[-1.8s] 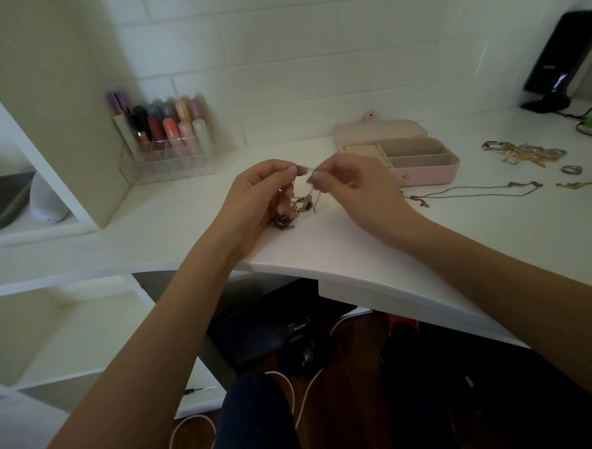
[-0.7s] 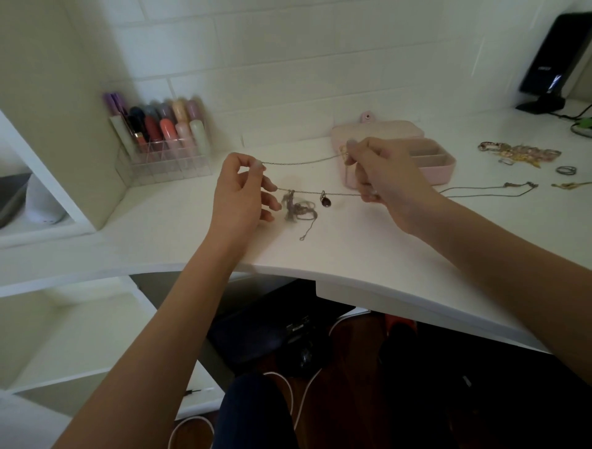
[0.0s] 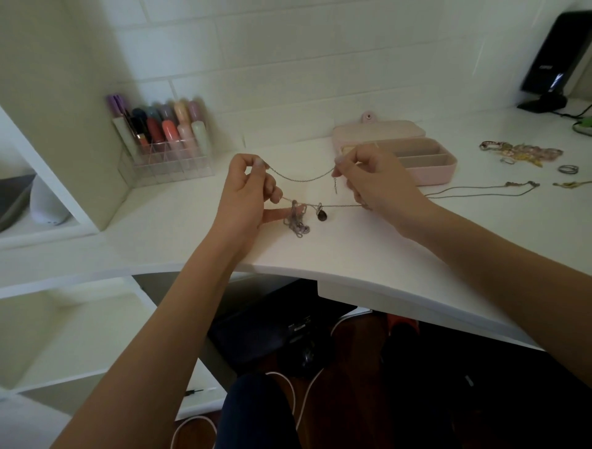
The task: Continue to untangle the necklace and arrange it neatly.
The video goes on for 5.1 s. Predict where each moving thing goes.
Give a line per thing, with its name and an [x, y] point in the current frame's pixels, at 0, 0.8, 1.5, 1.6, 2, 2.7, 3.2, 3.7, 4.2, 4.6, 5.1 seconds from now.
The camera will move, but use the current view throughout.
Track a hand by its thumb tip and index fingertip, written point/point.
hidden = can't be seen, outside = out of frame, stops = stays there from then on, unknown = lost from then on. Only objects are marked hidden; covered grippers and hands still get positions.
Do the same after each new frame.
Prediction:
thin chain necklace with dark oval pendant: [320, 207] [315, 210] [318, 212] [322, 222] [286, 217] [301, 222] [326, 198] [329, 197] [329, 191] [304, 211] [316, 207]
tangled bunch of silver chain necklaces: [296, 220] [272, 231] [272, 230] [272, 230] [270, 232] [281, 228] [289, 223] [296, 223] [291, 222] [292, 222] [284, 220]
left hand: [260, 159]/[268, 167] [257, 165]/[262, 171] [260, 166]/[267, 170] [268, 164]/[276, 169] [277, 163]/[285, 168] [300, 170]/[304, 176] [302, 180]/[305, 182] [305, 192]/[309, 198] [289, 181]/[292, 185] [289, 179]/[293, 185] [288, 178]/[296, 173]
right hand: [337, 155]/[336, 174] [357, 138]/[350, 153] [354, 139]/[352, 156] [328, 156]/[332, 171] [290, 226]/[295, 221] [292, 196]/[293, 197] [359, 117]/[353, 132] [362, 123]/[360, 139] [367, 145]/[364, 150] [305, 199]/[323, 196] [309, 182]/[325, 199]

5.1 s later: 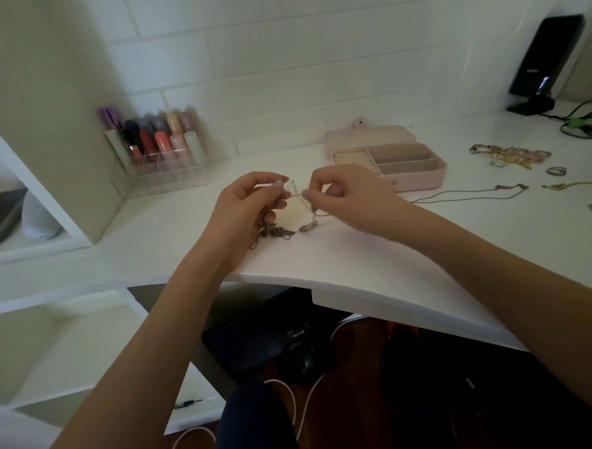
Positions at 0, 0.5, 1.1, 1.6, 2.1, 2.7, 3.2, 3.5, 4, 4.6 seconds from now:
thin chain necklace with dark oval pendant: [308, 215] [325, 161] [329, 151] [363, 138] [448, 179] [420, 175] [397, 219] [394, 229] [369, 229] [424, 160]
tangled bunch of silver chain necklaces: [273, 231] [262, 231] [250, 229] stops
left hand: [280, 187]/[287, 182] [261, 193]/[268, 186] [241, 204]/[251, 186] [251, 199]/[261, 185] [237, 191]/[248, 180] [336, 181]/[342, 162] [393, 207]/[397, 194] [389, 229]/[394, 228] [365, 171]/[360, 171] [331, 181]/[329, 193]
right hand: [300, 191]/[316, 207] [385, 121]/[414, 134] [430, 77]/[445, 101] [494, 49]/[481, 81] [513, 49]/[500, 82] [398, 69]/[407, 96] [352, 116]/[360, 148] [359, 91]/[365, 103] [368, 180]/[382, 186] [484, 125]/[503, 122]

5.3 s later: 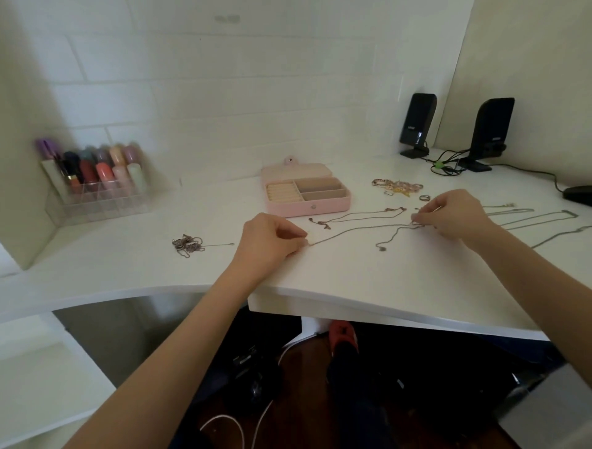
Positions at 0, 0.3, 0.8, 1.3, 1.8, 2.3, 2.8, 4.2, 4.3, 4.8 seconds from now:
thin chain necklace with dark oval pendant: [365, 228] [391, 222] [382, 227] [358, 229] stops
tangled bunch of silver chain necklaces: [188, 245] [188, 245] [188, 245] [185, 242] [183, 239] [183, 229] [188, 230] [195, 230] [198, 232] [212, 213]
left hand: [304, 241]/[304, 235] [379, 222]/[358, 190] [335, 232]/[339, 234] [219, 232]/[234, 206] [183, 217]/[187, 220] [187, 200]/[190, 196] [199, 207]/[197, 202] [193, 210]/[186, 200] [192, 210]/[186, 201] [191, 209]/[198, 196]
right hand: [409, 215]/[417, 216] [392, 192]/[390, 192] [418, 210]/[423, 210] [357, 195]/[348, 194] [189, 228]/[192, 226] [191, 205]/[195, 209] [204, 202]/[211, 192] [190, 197]/[200, 213] [185, 209]/[198, 215] [204, 178]/[202, 190]

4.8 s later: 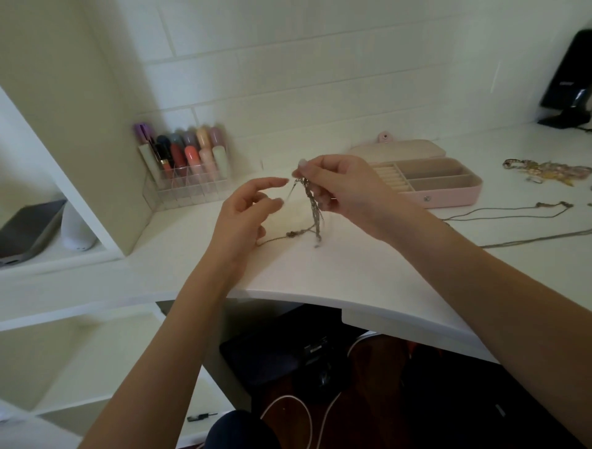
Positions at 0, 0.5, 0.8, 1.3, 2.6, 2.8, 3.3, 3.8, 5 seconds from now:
tangled bunch of silver chain necklaces: [313, 211] [289, 212] [285, 223] [286, 223] [273, 225] [275, 226] [276, 226] [268, 227] [278, 218]
left hand: [280, 201]/[289, 185] [288, 193]/[296, 198] [289, 196]/[292, 197] [285, 198]/[288, 200] [275, 198]/[276, 199] [281, 201]/[280, 201] [281, 203]/[278, 197] [272, 202]/[278, 180] [270, 193]/[273, 190]
right hand: [297, 164]/[293, 179] [299, 158]/[296, 168] [286, 172]/[285, 185] [290, 179]/[287, 197] [288, 192]/[297, 194] [293, 184]/[302, 186] [295, 177]/[304, 182] [294, 182]/[305, 187] [346, 118]/[353, 127]

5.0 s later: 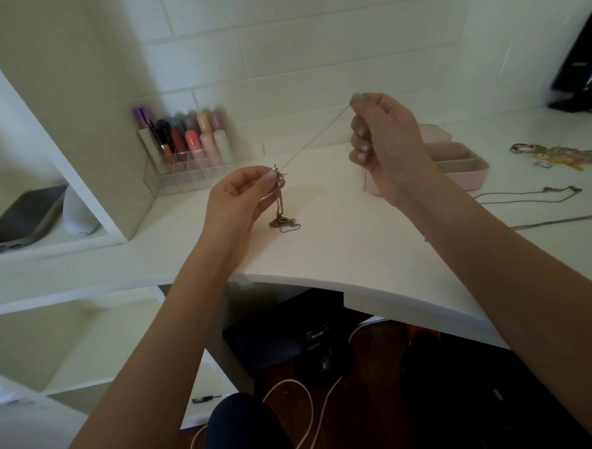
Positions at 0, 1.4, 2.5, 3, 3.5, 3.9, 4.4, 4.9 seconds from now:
tangled bunch of silver chain necklaces: [280, 201] [264, 196] [299, 165] [288, 177] [285, 220] [284, 221] [290, 174] [299, 179]
left hand: [272, 177]/[275, 174] [249, 168]/[251, 168] [241, 171]/[247, 176] [231, 166]/[231, 169] [263, 169]/[273, 173] [265, 175]/[281, 167] [229, 146]/[242, 135] [252, 171]/[254, 160]
right hand: [350, 98]/[357, 107] [299, 202]/[308, 212] [377, 135]/[375, 129] [356, 159]/[360, 153] [277, 198]/[281, 202] [290, 173]/[295, 183] [318, 149]/[315, 171] [334, 120]/[325, 144]

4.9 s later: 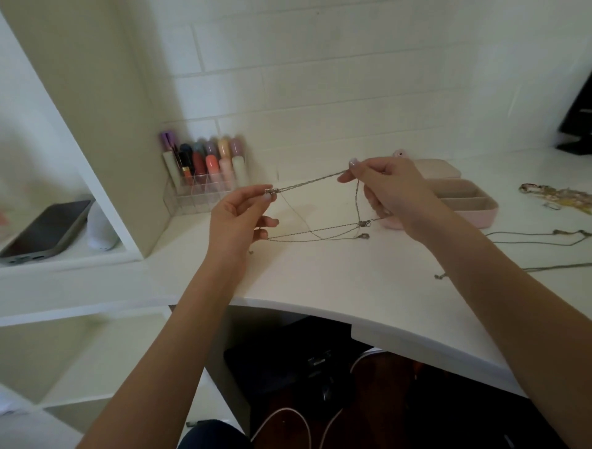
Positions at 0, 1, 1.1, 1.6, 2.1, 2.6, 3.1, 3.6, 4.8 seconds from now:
tangled bunch of silver chain necklaces: [313, 208] [287, 229] [288, 229] [290, 218] [296, 223] [295, 227] [297, 228] [305, 238] [308, 248]
left hand: [268, 198]/[270, 188] [283, 196]/[281, 189] [284, 195]/[284, 188] [269, 182]/[287, 187] [270, 183]/[294, 191] [260, 180]/[290, 188] [270, 173]/[301, 184] [273, 192]/[317, 186] [286, 211]/[327, 201]
right hand: [350, 156]/[340, 177] [290, 214]/[291, 213] [290, 212]/[290, 209] [305, 198]/[305, 205] [305, 198]/[306, 207] [307, 192]/[307, 200] [310, 187]/[310, 196] [306, 205]/[308, 208] [300, 220]/[303, 218]

